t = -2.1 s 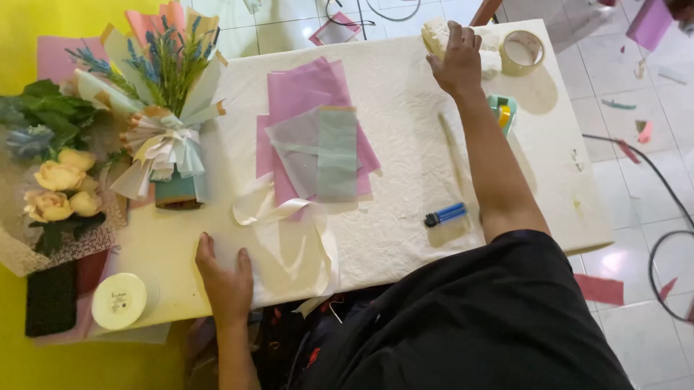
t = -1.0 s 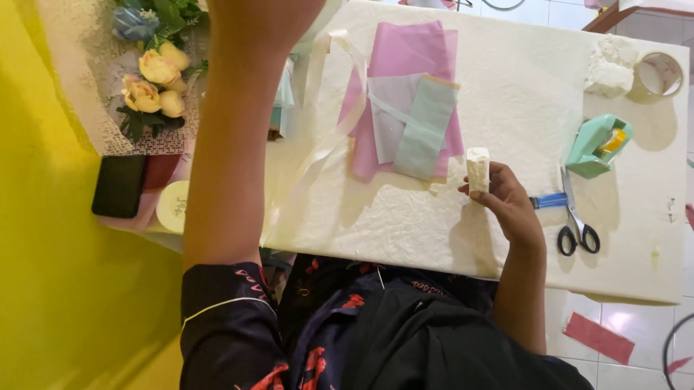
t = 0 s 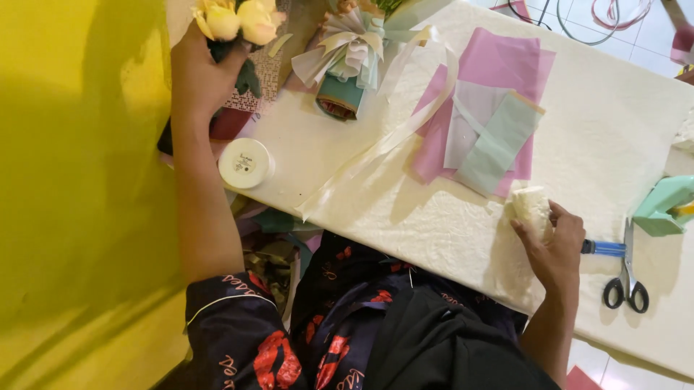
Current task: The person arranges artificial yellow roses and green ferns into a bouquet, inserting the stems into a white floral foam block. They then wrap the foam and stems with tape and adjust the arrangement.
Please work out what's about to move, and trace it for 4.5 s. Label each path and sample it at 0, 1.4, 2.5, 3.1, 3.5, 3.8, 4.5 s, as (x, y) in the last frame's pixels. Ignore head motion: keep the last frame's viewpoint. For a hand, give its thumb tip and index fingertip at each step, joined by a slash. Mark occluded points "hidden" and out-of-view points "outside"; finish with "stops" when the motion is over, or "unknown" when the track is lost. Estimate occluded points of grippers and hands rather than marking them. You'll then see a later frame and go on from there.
yellow rose and fern bunch: (236, 27) (535, 140) (577, 167) (534, 203) (538, 290) outside (477, 154)
clear tape strip: hidden hidden hidden hidden (500, 296) (424, 263) outside
left hand: (246, 42)/(227, 22) (486, 202)/(497, 190) (494, 196)/(489, 204) (478, 252)/(450, 275) (481, 306)/(440, 311) (489, 360)/(447, 343) (419, 181)/(430, 232)
right hand: (516, 224)/(553, 204) (503, 202)/(512, 197) (518, 205)/(518, 199) (525, 257)/(524, 255) (507, 269)/(496, 259) (426, 256)/(411, 256) outside

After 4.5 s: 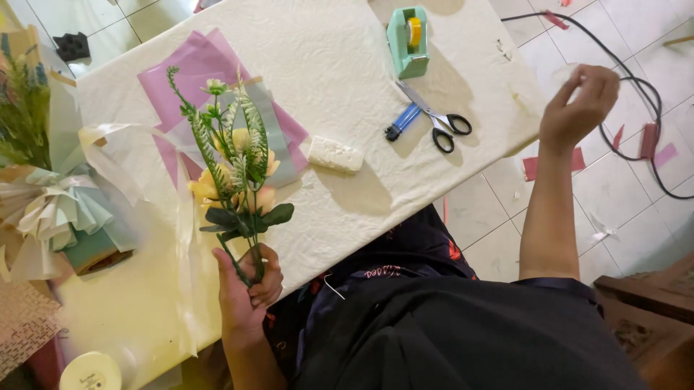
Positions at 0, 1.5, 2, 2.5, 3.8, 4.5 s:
yellow rose and fern bunch: (236, 179) (187, 189) (157, 200) (282, 135) (168, 186) (203, 139)
blue lighter: (402, 121) (402, 121) (449, 77) (442, 94) stops
clear tape strip: (564, 74) (515, 90) stops
left hand: (217, 251)/(274, 268) (219, 244)/(258, 247) (250, 233)/(250, 219) (288, 192)/(305, 201) (237, 198)/(247, 189) (264, 203)/(255, 182)
right hand: (587, 74)/(578, 75) (460, 117)/(454, 103) (459, 95)/(467, 62) (304, 218)/(307, 209) (277, 202)/(280, 223) (285, 210)/(286, 219)

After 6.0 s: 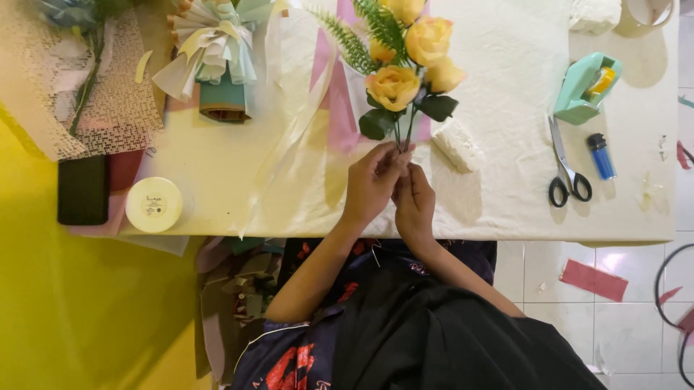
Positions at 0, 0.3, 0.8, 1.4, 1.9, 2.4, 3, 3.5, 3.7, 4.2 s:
yellow rose and fern bunch: (403, 67) (401, 77) (457, 88) (387, 83) (440, 89) (423, 90) (412, 88) (409, 115) (405, 109) (432, 116)
left hand: (411, 152)/(405, 146) (395, 157)/(400, 148) (402, 176)/(407, 160) (381, 166)/(383, 156) (396, 174)/(404, 164) (389, 169)/(383, 149) (402, 166)/(398, 157) (398, 170)/(400, 171) (398, 170)/(401, 160) (396, 184)/(377, 160)
right hand: (405, 171)/(392, 172) (413, 159)/(417, 148) (422, 153)/(443, 147) (418, 160)/(415, 159) (410, 157)/(419, 154) (412, 163)/(411, 155) (414, 158)/(434, 140) (419, 143)/(424, 146) (413, 146)/(425, 143) (401, 179)/(413, 163)

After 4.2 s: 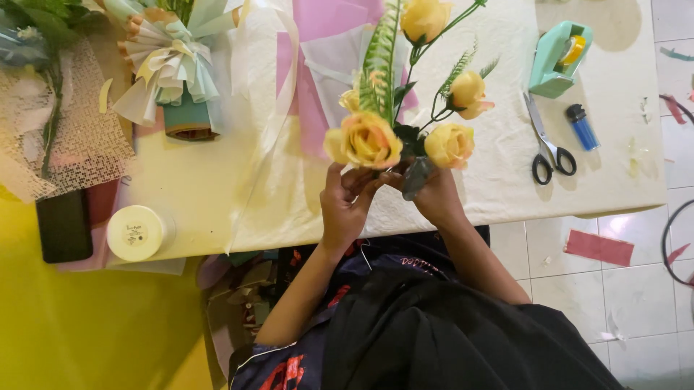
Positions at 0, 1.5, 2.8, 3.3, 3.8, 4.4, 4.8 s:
white foam block: hidden (411, 207) (389, 211) (396, 219) (393, 221) (397, 230) (404, 234)
yellow rose and fern bunch: (403, 108) (503, 54) (458, 62) (460, 79) (456, 87) (455, 92) (478, 94)
left hand: (376, 182)/(354, 160) (415, 214)/(417, 189) (396, 209)/(411, 192) (401, 210)/(417, 204) (398, 210)/(408, 213) (405, 221)/(411, 224) (413, 230)/(420, 214)
right hand: (380, 176)/(390, 159) (488, 48)/(457, 94) (427, 79)/(407, 121) (414, 105)/(408, 141) (409, 111)/(408, 149) (403, 141)/(406, 133) (440, 88)/(441, 134)

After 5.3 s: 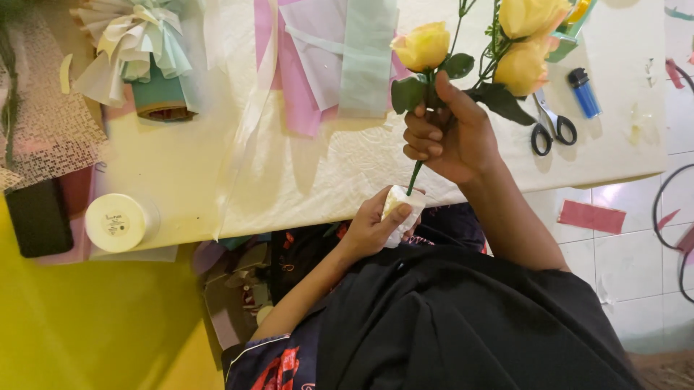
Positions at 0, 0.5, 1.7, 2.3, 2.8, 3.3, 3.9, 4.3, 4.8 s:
white foam block: (403, 212) (397, 206) (397, 185) (389, 196) (396, 200) (396, 202) (400, 186) (403, 187) (398, 190)
yellow rose and fern bunch: (483, 63) (477, 61) (471, 28) (544, 23) (492, 31) (499, 53) (488, 55) (468, 69) (465, 73)
left hand: (409, 207)/(420, 196) (405, 202)/(414, 193) (408, 186)/(416, 177) (402, 213)/(404, 183) (409, 219)/(413, 189) (409, 218)/(410, 204) (416, 202)/(414, 181) (419, 206)/(420, 180) (413, 213)/(416, 185)
right hand: (442, 75)/(423, 117) (426, 75)/(419, 129) (426, 34)/(428, 91) (501, 6)/(489, 56) (447, 34)/(445, 80) (436, 66)/(434, 118) (427, 68)/(422, 118) (408, 117)/(414, 155) (418, 137)/(412, 115)

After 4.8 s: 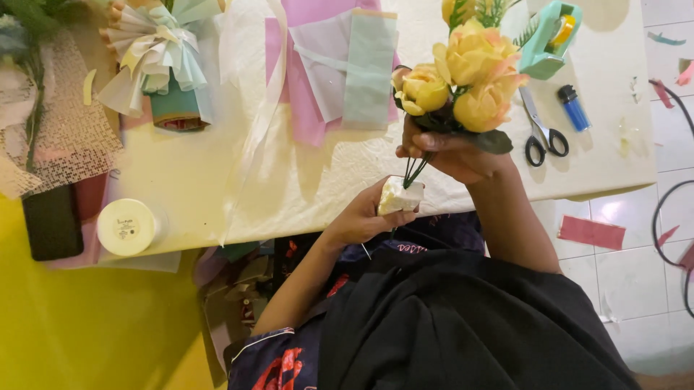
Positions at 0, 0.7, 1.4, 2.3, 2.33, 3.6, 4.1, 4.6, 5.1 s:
white foam block: (400, 197) (401, 197) (347, 128) hidden hidden (386, 147) (380, 149) (380, 154) (378, 144)
yellow rose and fern bunch: (461, 85) (445, 96) (296, 28) (342, 74) (349, 74) (422, 84) (420, 77) (426, 85) (416, 77)
left hand: (414, 219)/(417, 192) (419, 213)/(414, 197) (369, 121)/(355, 96) (386, 149)/(364, 102) (389, 151)/(367, 104) (363, 159)/(366, 112) (371, 171)/(365, 123) (379, 169)/(372, 126) (372, 165)/(365, 119)
right hand: (418, 143)/(413, 123) (411, 107)/(409, 142) (379, 163)/(378, 178) (392, 183)/(403, 162) (392, 177)/(409, 158) (400, 126)/(404, 122) (397, 132)/(402, 121) (400, 142)/(407, 127) (410, 139)/(425, 122)

